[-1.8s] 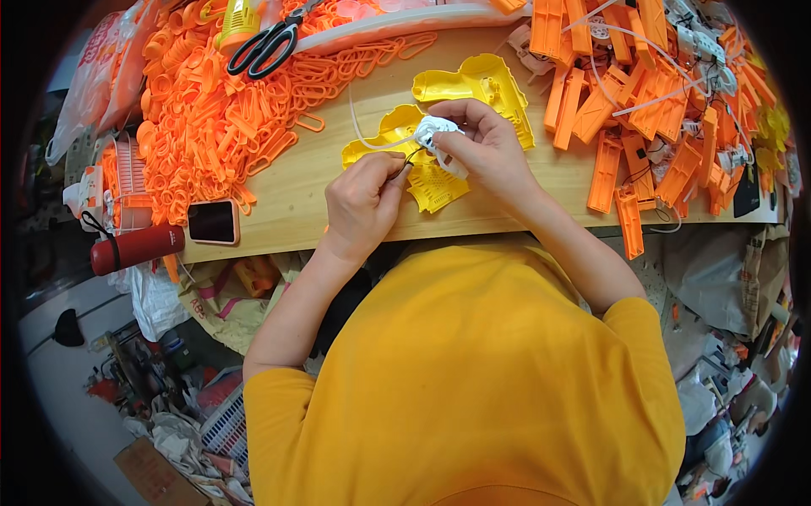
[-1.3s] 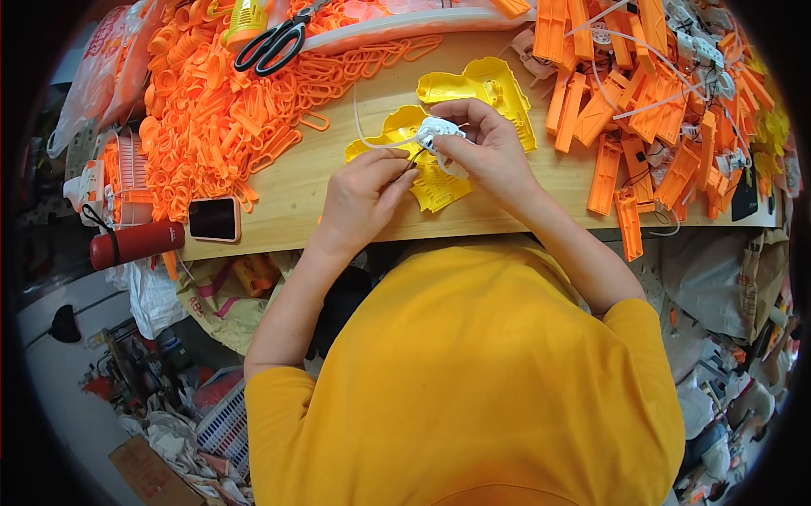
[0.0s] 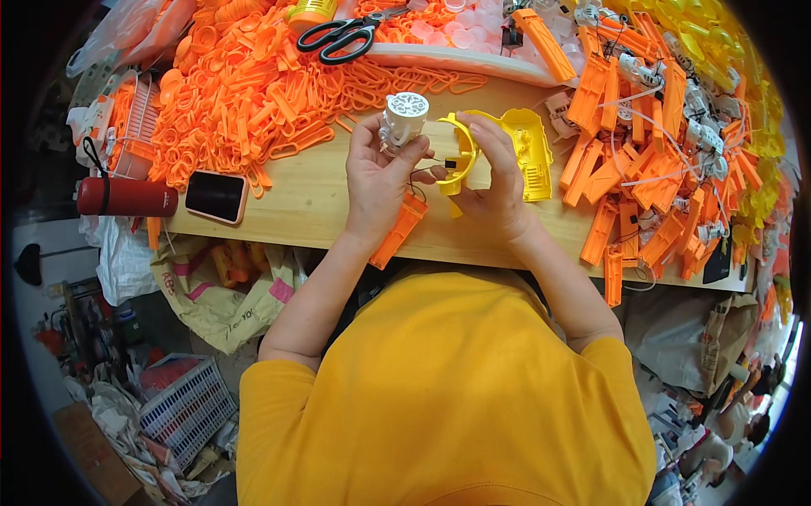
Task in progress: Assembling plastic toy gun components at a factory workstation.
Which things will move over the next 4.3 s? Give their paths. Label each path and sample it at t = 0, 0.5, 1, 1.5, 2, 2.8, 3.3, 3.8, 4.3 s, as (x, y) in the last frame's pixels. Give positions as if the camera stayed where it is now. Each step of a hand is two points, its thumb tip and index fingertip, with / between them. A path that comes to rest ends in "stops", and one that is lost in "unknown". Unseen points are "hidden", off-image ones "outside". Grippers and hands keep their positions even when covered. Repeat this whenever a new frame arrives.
yellow toy gun shell half: (461, 158) (443, 203) (458, 196) (469, 184) (465, 175) (453, 195) (439, 149) (428, 153) (416, 158)
white motor mechanism with tube: (404, 119) (458, 121) (438, 138) (448, 153) (444, 157) (462, 171) (453, 163) (454, 167) (451, 161)
orange battery compartment: (398, 230) (384, 225) (385, 239) (400, 245) (406, 241) (379, 233) stops
left hand: (422, 140)/(400, 117) (447, 142)/(447, 94) (440, 162)/(431, 122) (452, 178)/(445, 134) (451, 180)/(441, 133) (449, 180)/(476, 132) (444, 180)/(444, 170) (426, 178)/(428, 166) (428, 206)/(426, 210)
right hand: (438, 167)/(474, 125) (437, 175)/(455, 120) (453, 175)/(482, 120) (442, 188)/(476, 117) (437, 197)/(467, 127) (465, 180)/(483, 147) (457, 180)/(463, 166) (452, 180)/(463, 167) (452, 176)/(460, 161)

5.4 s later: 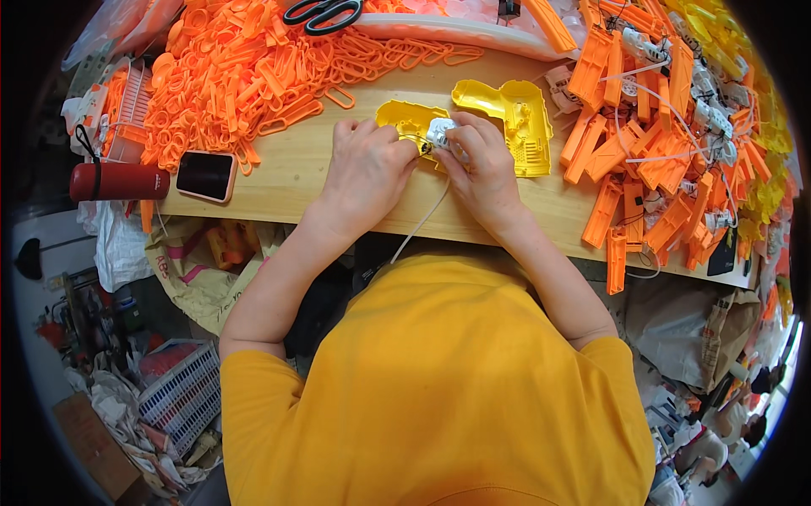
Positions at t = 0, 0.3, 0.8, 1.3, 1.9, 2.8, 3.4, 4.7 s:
orange battery compartment: (368, 209) (368, 209) (368, 209) (373, 164) (393, 132) (397, 132) (386, 142) (386, 142)
left hand: (408, 159)/(407, 153) (420, 137)/(416, 135) (414, 133)/(404, 124) (383, 176)/(359, 146) (400, 141)/(399, 107) (396, 149)/(396, 110) outside (398, 139)/(397, 129)

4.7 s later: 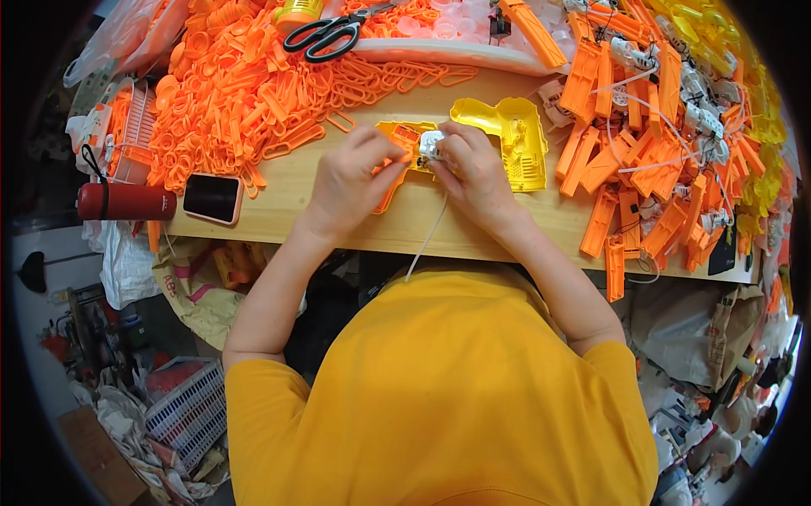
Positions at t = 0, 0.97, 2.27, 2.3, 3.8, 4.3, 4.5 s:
white motor mechanism with tube: (431, 144) (429, 145) (419, 142) (418, 141) (439, 122) stops
orange ring trigger: (405, 158) (415, 176) (402, 166) stops
dark green battery pack: hidden hidden (496, 7) (496, 6) (370, 76) (362, 76) (389, 60)
left hand: (398, 161)/(397, 151) (413, 189)/(414, 182) (502, 4)/outside (506, 4)/(482, 1) (406, 65)/(382, 75) (394, 63)/(373, 70) (429, 56)/(398, 54)
right hand: (434, 164)/(441, 146) (435, 164)/(441, 147) (430, 162)/(430, 135) (429, 163)/(430, 135) (421, 178)/(432, 175) stops

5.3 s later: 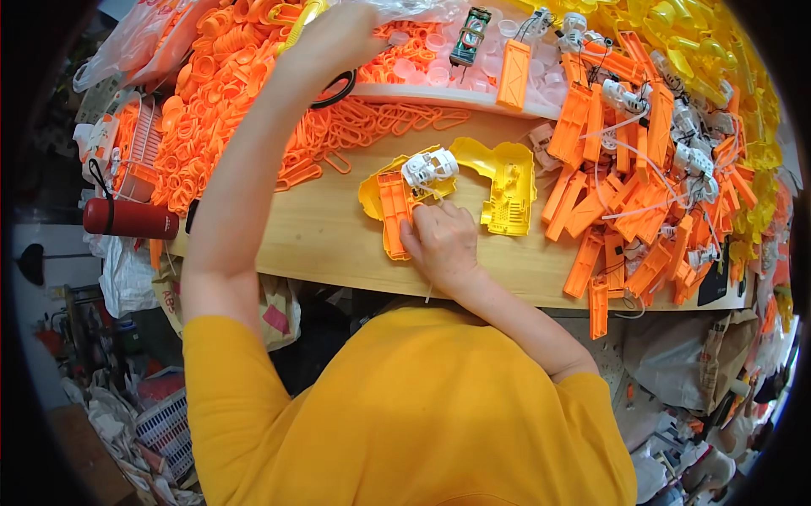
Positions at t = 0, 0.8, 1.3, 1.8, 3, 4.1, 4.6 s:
black-handled scissors: (335, 86) (300, 120) (304, 237) (362, 304) (325, 80) (316, 84) (316, 84)
left hand: (383, 44)/(363, 38) (293, 137)/(281, 115) (320, 262)/(315, 224) (365, 323)/(369, 294) (330, 77)/(326, 63) (404, 247)/(406, 239) (404, 240)/(404, 230)
right hand: (406, 223)/(420, 228) (402, 205)/(420, 191) (409, 214)/(423, 214) (404, 257)/(419, 257) (414, 74)/(427, 79) (422, 82)/(428, 74) (439, 211)/(432, 206)

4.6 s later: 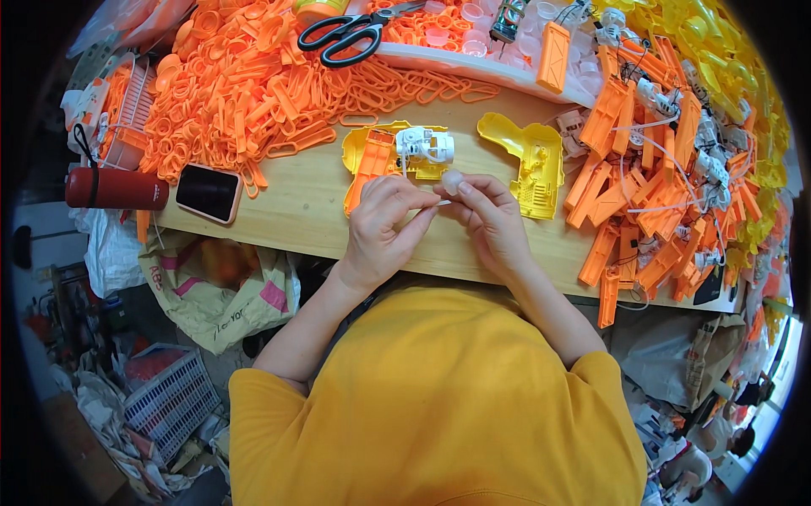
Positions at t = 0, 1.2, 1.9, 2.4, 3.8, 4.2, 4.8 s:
left hand: (427, 212)/(430, 202) (431, 191)/(429, 187) (433, 199)/(428, 191) (431, 198)/(427, 192) (427, 219)/(432, 186) stops
right hand: (466, 184)/(457, 179) (466, 188)/(452, 168) (450, 200)/(445, 172) (447, 202)/(442, 176) (432, 205)/(429, 201) stops

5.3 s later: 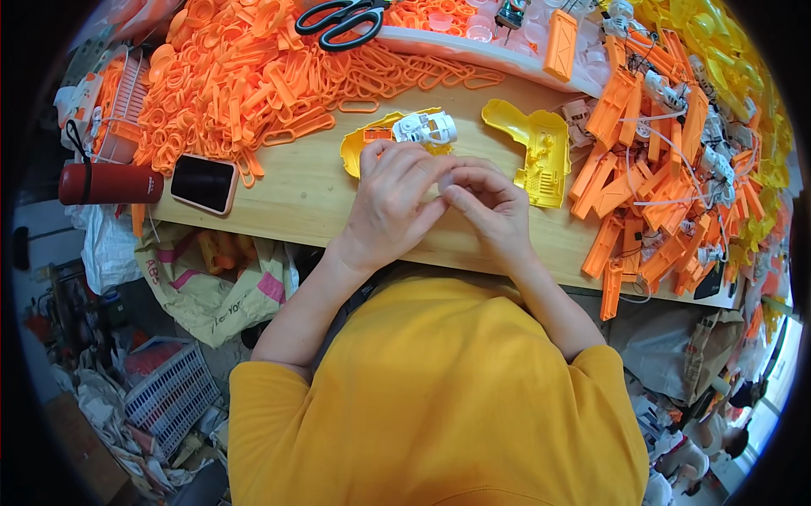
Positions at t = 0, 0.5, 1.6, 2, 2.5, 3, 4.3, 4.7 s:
yellow toy gun shell half: (373, 137) (373, 137) (373, 137) (373, 137) (373, 137) (407, 137) (300, 136) (278, 135)
white motor mechanism with tube: (423, 128) (423, 128) (423, 128) (423, 128) (423, 128) (421, 129) (336, 137) (318, 130)
orange battery compartment: (376, 137) (376, 137) (376, 137) (376, 137) (376, 137) hidden (294, 140) (275, 137)
small translucent plastic cap: (447, 185) (454, 181) (436, 169) (429, 165) (408, 158) (420, 141) hidden hidden
left hand: (441, 197)/(448, 163) (439, 185)/(436, 178) (431, 200)/(442, 172) (428, 170)/(433, 139) (415, 176)/(417, 139) (414, 156)/(421, 126) (331, 177)/(340, 161) (327, 170)/(336, 151)
right hand: (453, 191)/(446, 177) (465, 189)/(460, 163) (436, 193)/(436, 188) (474, 186)/(480, 190) (464, 151)/(426, 113) (449, 151)/(414, 116) (394, 173)/(368, 131) (487, 187)/(494, 153)

